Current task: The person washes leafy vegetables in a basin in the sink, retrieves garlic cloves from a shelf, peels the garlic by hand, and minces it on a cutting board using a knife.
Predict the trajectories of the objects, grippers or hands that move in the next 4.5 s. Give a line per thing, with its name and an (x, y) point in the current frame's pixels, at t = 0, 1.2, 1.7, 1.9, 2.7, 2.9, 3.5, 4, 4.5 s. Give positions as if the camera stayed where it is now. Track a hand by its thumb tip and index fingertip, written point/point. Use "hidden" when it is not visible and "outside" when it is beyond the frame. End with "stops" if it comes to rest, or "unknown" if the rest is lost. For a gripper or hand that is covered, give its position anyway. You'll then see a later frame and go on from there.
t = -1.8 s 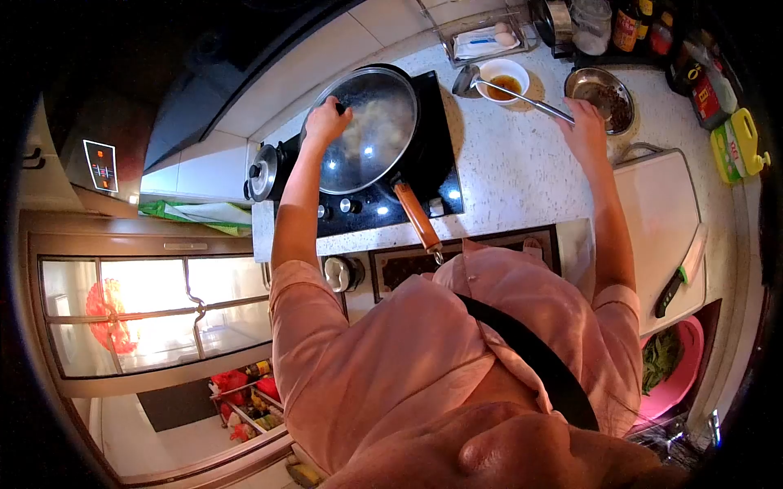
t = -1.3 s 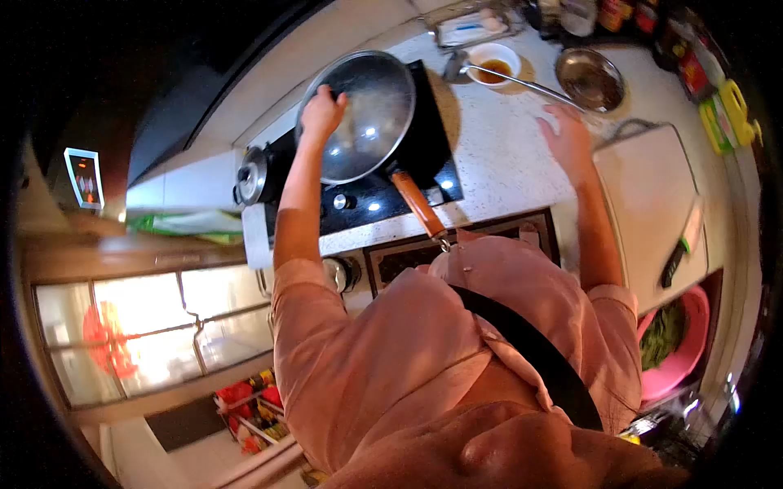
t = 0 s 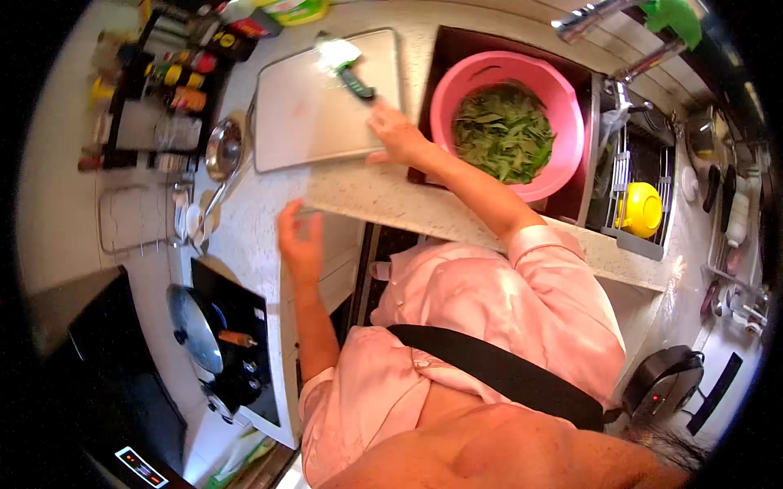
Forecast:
bunch of leafy greens: (503, 132) (497, 133) (503, 131) (502, 135) (490, 145) (486, 126) (501, 135) (504, 114) (495, 135)
left hand: (315, 215)/(300, 202) (471, 118)/(466, 131) (472, 125)/(463, 138) (474, 121)/(479, 143) (451, 116)/(462, 130) (453, 106)/(463, 116) (478, 117)/(462, 128) (477, 92)/(488, 105) (496, 168)/(485, 124)
right hand: (372, 160)/(372, 125) (473, 130)/(479, 131) (513, 120)/(527, 108) (491, 136)/(502, 136) (466, 120)/(475, 111) (470, 107)/(475, 107) (508, 121)/(529, 113) (482, 104)/(491, 108) (502, 161)/(498, 131)

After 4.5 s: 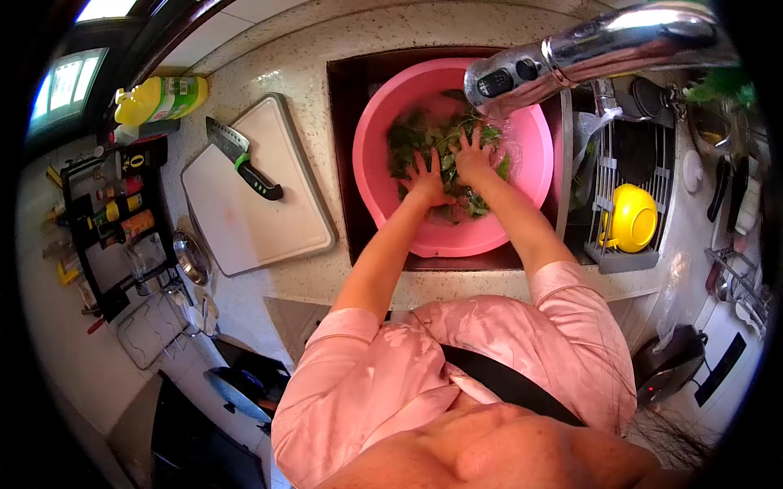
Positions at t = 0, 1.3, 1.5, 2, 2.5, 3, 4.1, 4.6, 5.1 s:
bunch of leafy greens: (445, 156) (453, 146) (446, 144) (455, 165) (456, 160) (464, 183) (406, 144) (350, 144) (315, 159)
left hand: (453, 197)/(431, 145) (444, 176)/(422, 135) (439, 191)/(442, 148) (425, 165)/(415, 135) (433, 199)/(434, 172) (456, 159)/(443, 131) (459, 200)/(439, 152) (389, 191)/(373, 163) (345, 204)/(322, 180)
right hand: (461, 182)/(450, 145) (480, 156)/(481, 142) (467, 176)/(463, 160) (465, 151)/(451, 122) (477, 198)/(473, 170) (449, 134)/(448, 124) (484, 179)/(436, 183) (486, 152)/(476, 154) (494, 242)/(486, 234)

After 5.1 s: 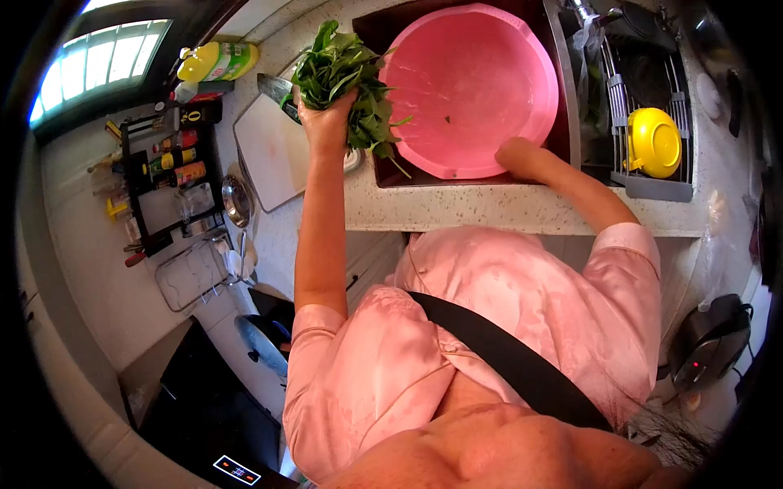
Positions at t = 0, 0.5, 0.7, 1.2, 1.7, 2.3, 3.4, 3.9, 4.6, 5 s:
bunch of leafy greens: (344, 88) (292, 71) (290, 68) (289, 70) (332, 78) (482, 94) (482, 94) (482, 94) (482, 94) (471, 102)
pink plastic basin: (467, 92) (456, 87) (453, 84) (456, 81) (468, 91) stops
left hand: (354, 89)/(336, 72) (285, 86)/(265, 70) (280, 88)/(258, 70) (276, 91)/(251, 73) (336, 88)/(316, 70) (443, 84)/(422, 72) (396, 16)/(416, 17) (418, 36)/(431, 42) (409, 132)/(408, 127) (340, 196)/(346, 190)
right hand: (515, 168)/(508, 162) (462, 92)/(468, 84) (471, 82)/(476, 74) (539, 69)/(527, 63) (485, 190)/(490, 171) (557, 48)/(577, 27) (416, 24)/(406, 19) (433, 43)/(417, 34) (456, 69)/(448, 69) (439, 140)/(443, 123)

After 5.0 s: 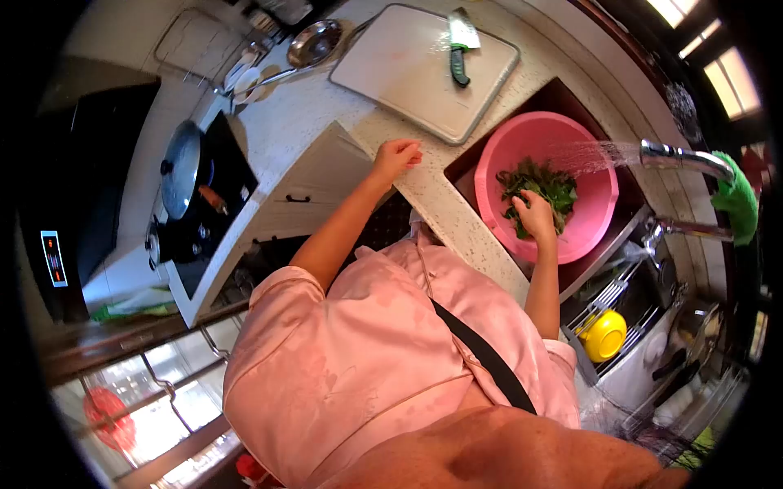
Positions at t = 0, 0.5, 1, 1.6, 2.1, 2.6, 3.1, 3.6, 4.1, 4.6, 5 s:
left hand: (419, 145)/(423, 146) (434, 183)/(436, 177) (337, 199)/(343, 195) (296, 270)/(304, 271) (393, 396)/(395, 390) (375, 424)/(377, 420) (314, 446)/(315, 443) (298, 459)/(300, 456) (284, 459)/(286, 457) (284, 465)/(284, 463) (283, 457)/(284, 454)
right hand: (515, 198)/(524, 191) (506, 180)/(501, 175) (405, 171)/(409, 162) (290, 269)/(285, 269) (303, 353)/(304, 352) (311, 333)/(312, 326) (279, 398)/(279, 395) (292, 452)/(294, 450) (269, 441)/(270, 439) (277, 452)/(277, 452) (285, 463)/(286, 461)

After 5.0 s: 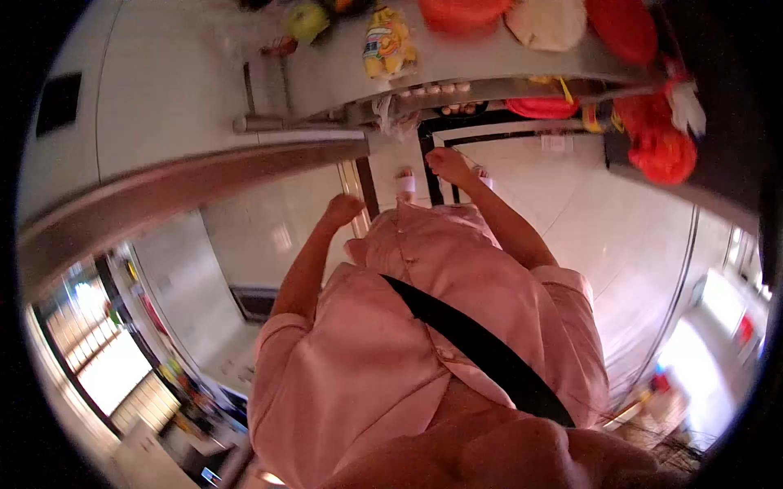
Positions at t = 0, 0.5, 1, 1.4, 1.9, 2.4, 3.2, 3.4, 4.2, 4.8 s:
clear plastic bag: (401, 123) (401, 123) (401, 123) (401, 123) (396, 120) (395, 119) (384, 124) (381, 124) stops
left hand: (363, 212)/(359, 215) (386, 280)/(386, 283) (377, 203)/(376, 208) (396, 133)/(390, 128) (381, 123)/(376, 122) (373, 129)/(372, 125) (368, 127)/(367, 125) (367, 128)/(364, 125) (362, 131)/(362, 130) (369, 131)/(366, 129)
right hand: (427, 159)/(429, 158) (420, 181)/(423, 181) (432, 168)/(435, 168) (413, 146)/(416, 145) (413, 127)/(416, 125) (417, 113)/(423, 107) (406, 117)/(407, 113) (407, 102)/(408, 98) (416, 95)/(416, 92) (409, 100)/(410, 92)

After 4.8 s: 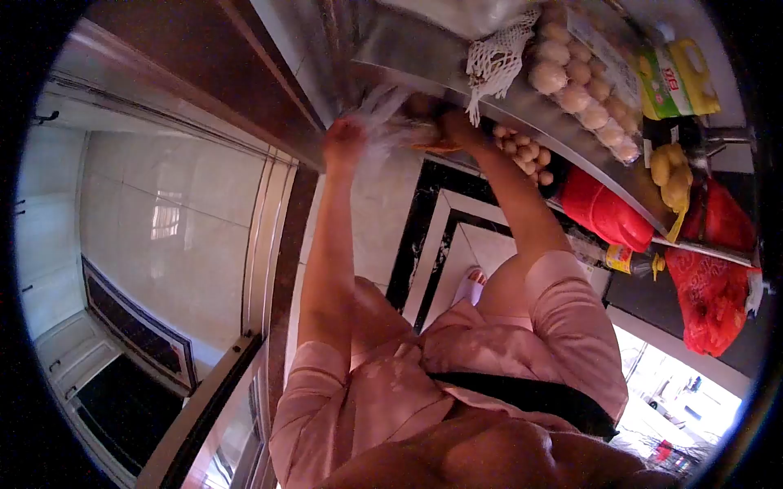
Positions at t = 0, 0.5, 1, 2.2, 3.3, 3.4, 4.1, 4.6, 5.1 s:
garlic clove: hidden (454, 158) (408, 198) hidden hidden hidden hidden hidden hidden
left hand: (360, 128)/(356, 120) (438, 169)/(422, 146) (417, 220)/(405, 209) unknown
right hand: (443, 117)/(447, 109) (466, 154)/(453, 153) (433, 196)/(418, 187) unknown

